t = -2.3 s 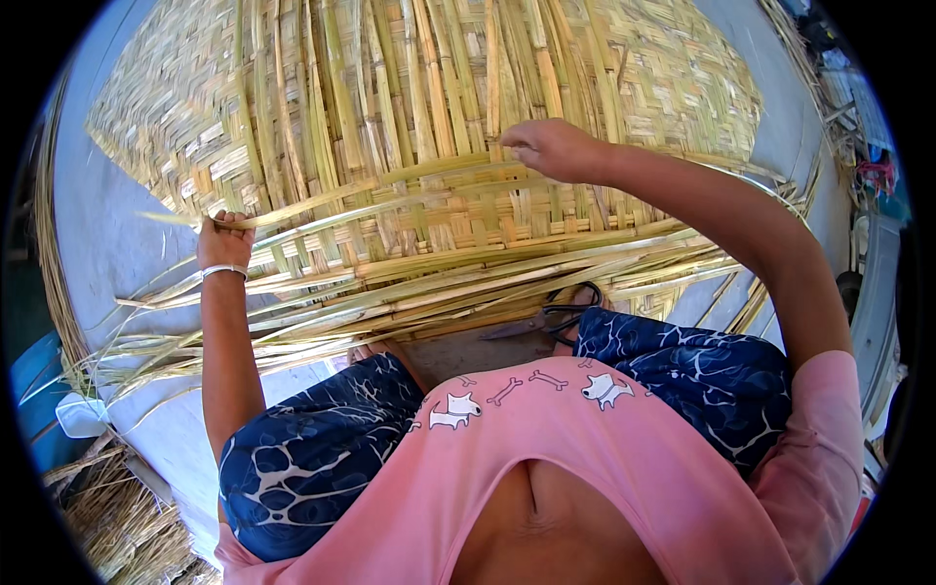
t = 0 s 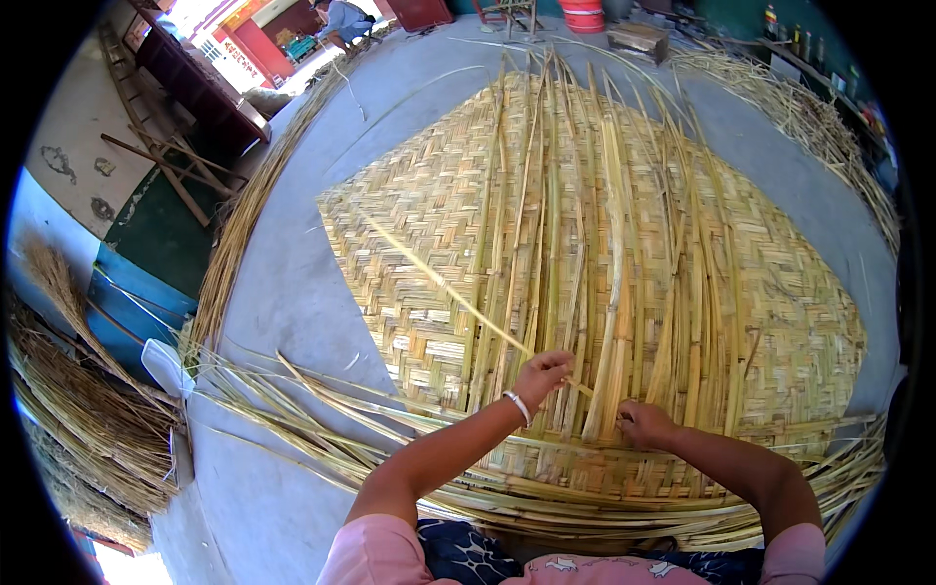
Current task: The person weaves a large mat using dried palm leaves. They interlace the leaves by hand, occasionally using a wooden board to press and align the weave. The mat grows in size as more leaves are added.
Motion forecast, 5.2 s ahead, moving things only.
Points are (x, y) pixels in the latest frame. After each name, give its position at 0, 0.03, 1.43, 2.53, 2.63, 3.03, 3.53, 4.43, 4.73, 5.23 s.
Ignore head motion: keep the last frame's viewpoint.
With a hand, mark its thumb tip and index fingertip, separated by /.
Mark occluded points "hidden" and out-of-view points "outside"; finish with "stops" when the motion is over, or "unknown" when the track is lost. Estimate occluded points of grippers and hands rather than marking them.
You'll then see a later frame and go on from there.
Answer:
long yellow-green palm strip: (579, 388) (577, 393) (561, 419) (571, 395) (566, 397) (571, 402) (568, 402) (563, 407) (555, 409) (542, 413)
left hand: (570, 367)/(572, 361) (564, 372)/(566, 365) (473, 397)/(488, 404) (568, 391)/(552, 379) (565, 391)/(551, 389) (567, 399)/(551, 390) (564, 398)/(560, 401) (564, 391)/(563, 388) (540, 385)/(544, 378) (479, 384)/(488, 383)
right hand: (620, 425)/(622, 417) (621, 424)/(623, 416) (608, 435)/(597, 425) (574, 405)/(584, 408) (567, 406)/(574, 404) (572, 406)/(584, 415) (570, 402)/(578, 412) (569, 424)/(568, 413) (569, 420)/(565, 411) (571, 412)/(569, 409)

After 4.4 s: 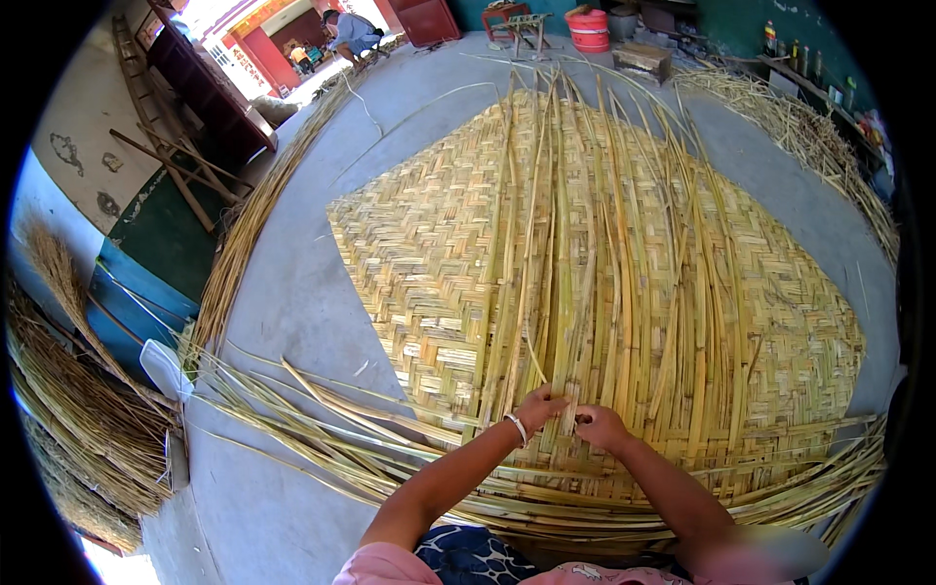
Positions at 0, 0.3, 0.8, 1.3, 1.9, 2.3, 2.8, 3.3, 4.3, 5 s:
long yellow-green palm strip: (570, 414) (563, 416) (550, 419) (538, 419) (507, 417) (518, 400) (531, 396) (524, 402) (531, 405) (518, 404)
left hand: (572, 397)/(570, 395) (548, 392)/(552, 385) (488, 392)/(496, 391) (488, 403)/(493, 399) (443, 395)/(458, 399) (501, 365)/(504, 366) (529, 391)/(514, 386) (520, 392)/(520, 387) (524, 388)/(522, 388) (492, 368)/(495, 359)
right hand: (577, 430)/(576, 420) (576, 426)/(572, 418) (578, 419)/(576, 416) (589, 443)/(583, 435) (524, 427)/(526, 417) (524, 414)/(531, 411) (533, 409)/(540, 407) (530, 416)/(533, 407) (534, 416)/(539, 412) (534, 418)/(530, 410)

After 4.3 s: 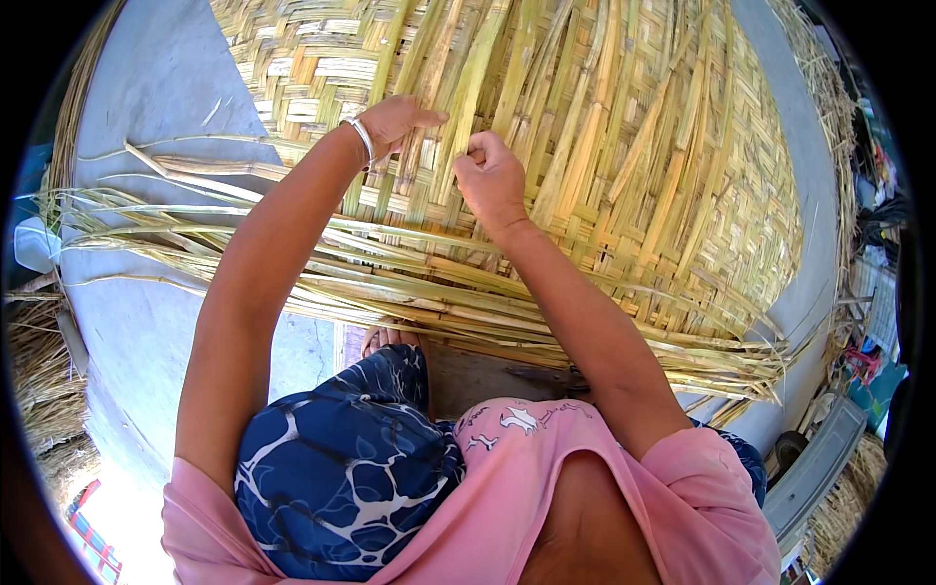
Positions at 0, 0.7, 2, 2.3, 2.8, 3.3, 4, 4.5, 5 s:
long yellow-green palm strip: (453, 143) (436, 139) (365, 130) (383, 125) (372, 130) (389, 153) (395, 152) (394, 151) (432, 161)
left hand: (446, 119)/(440, 120) (405, 83)/(410, 72) (326, 114)/(331, 111) (380, 113)/(373, 119) (375, 106)/(361, 99) (361, 157)/(360, 140) (363, 145)/(341, 143) (361, 159)/(336, 156) (385, 188)/(390, 148)
right hand: (461, 160)/(466, 155) (457, 162)/(451, 151) (375, 146)/(383, 143) (386, 135)/(400, 135) (385, 150)/(383, 139) (443, 195)/(433, 176) (450, 196)/(436, 174) (454, 188)/(434, 173) (472, 204)/(460, 184)

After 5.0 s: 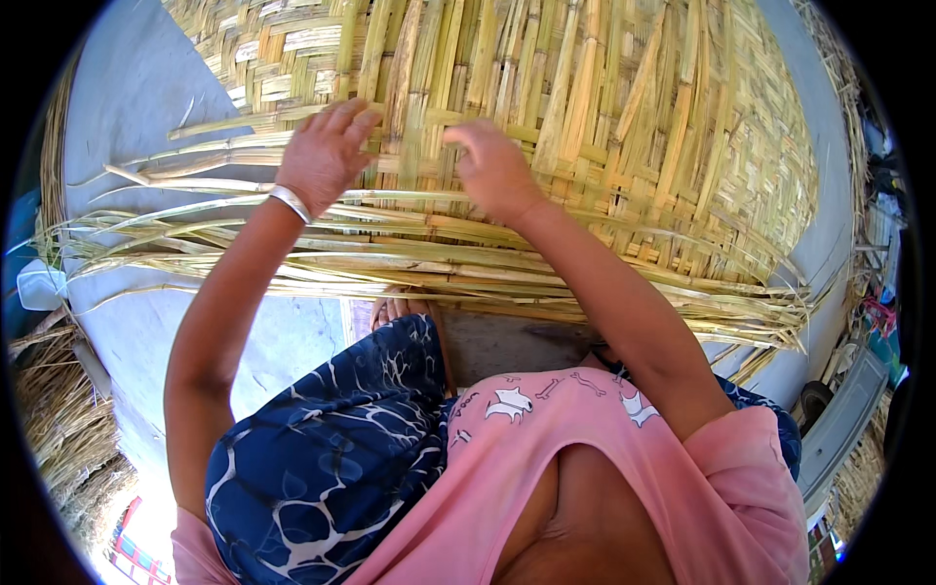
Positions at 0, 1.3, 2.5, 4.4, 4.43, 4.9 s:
long yellow-green palm strip: (417, 117) (463, 127) (561, 166) hidden hidden hidden
long narrow green palm strip: hidden hidden hidden (596, 134) (598, 138) (556, 136)
left hand: (371, 153)/(371, 111) (413, 176)/(403, 121) (454, 197)/(463, 159) (271, 94)/(286, 90) (268, 94)/(282, 91) (347, 112)/(352, 118)
right hand: (466, 156)/(451, 137) (449, 187)/(440, 159) (671, 227)/(661, 202) (710, 178)/(716, 185) (708, 177)/(715, 184) (691, 200)/(692, 181)

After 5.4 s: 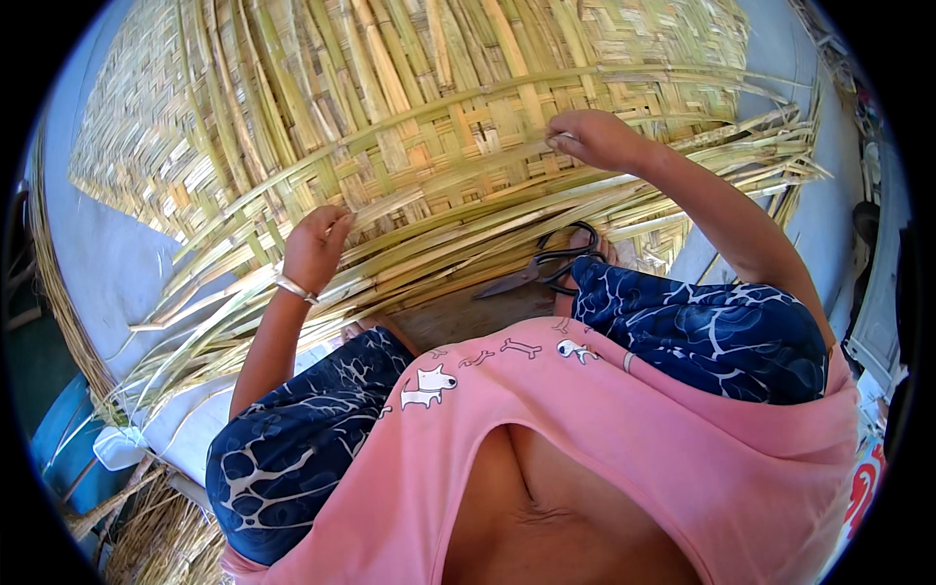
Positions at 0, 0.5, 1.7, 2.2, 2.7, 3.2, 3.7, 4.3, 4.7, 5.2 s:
long wide pale palm strip: (446, 175) (472, 152) outside outside (525, 38) (492, 42) (426, 34) (660, 15) (640, 37) (615, 23)
bunch of yellow palm strips: hidden hidden hidden hidden hidden hidden hidden outside (416, 2) outside
left hand: (351, 219)/(345, 219) (316, 206)/(292, 231) outside outside (207, 110)/(178, 128) (229, 57)/(145, 88) (241, 81)/(201, 98) (419, 45)/(406, 39) (436, 45)/(421, 52) (422, 44)/(408, 55)
right hand: (557, 146)/(555, 139) (537, 152)/(539, 117) unknown

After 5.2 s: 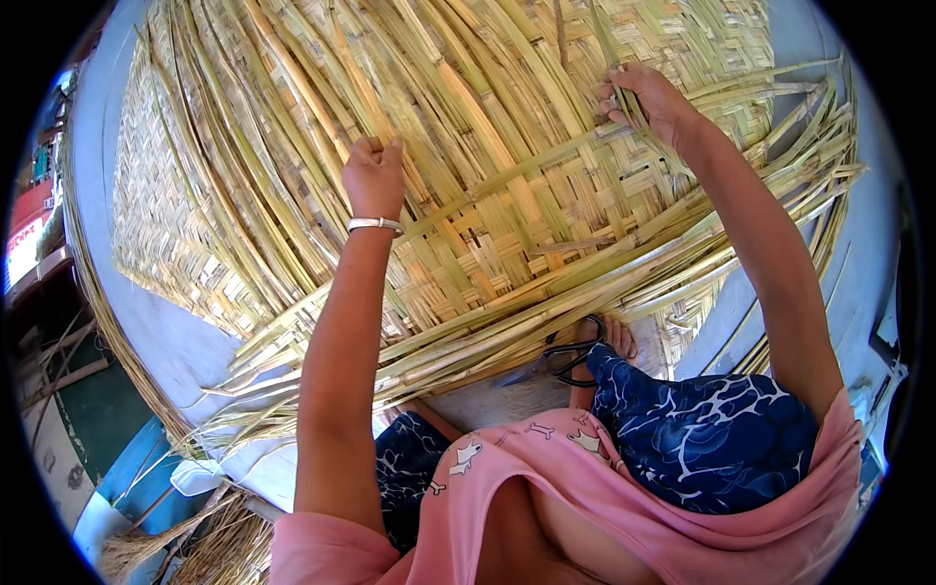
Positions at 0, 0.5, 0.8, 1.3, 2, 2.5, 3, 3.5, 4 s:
long wide pale palm strip: (607, 44) (586, 32) (554, 10) (555, 14) (506, 36) (495, 34) (474, 25) (475, 25) (481, 21)
bunch of yellow palm strips: (358, 95) (362, 80) (380, 65) (372, 76) (377, 86) (388, 88) (405, 68) (391, 76) (365, 89)
left hand: (395, 140)/(387, 152) (395, 133)/(394, 127) (420, 105)/(416, 111) (424, 110)/(421, 110) (438, 113)/(426, 113) (359, 90)/(403, 83) (437, 52)/(450, 51) (412, 42)/(426, 49) (316, 95)/(329, 93)
right hand: (612, 72)/(604, 78) (595, 74)/(590, 79) (563, 52)/(563, 54) (563, 62)/(556, 57) (518, 74)/(511, 84) (501, 64)/(500, 75) (502, 81)/(492, 88) (511, 100)/(499, 100) (519, 89)/(516, 91)

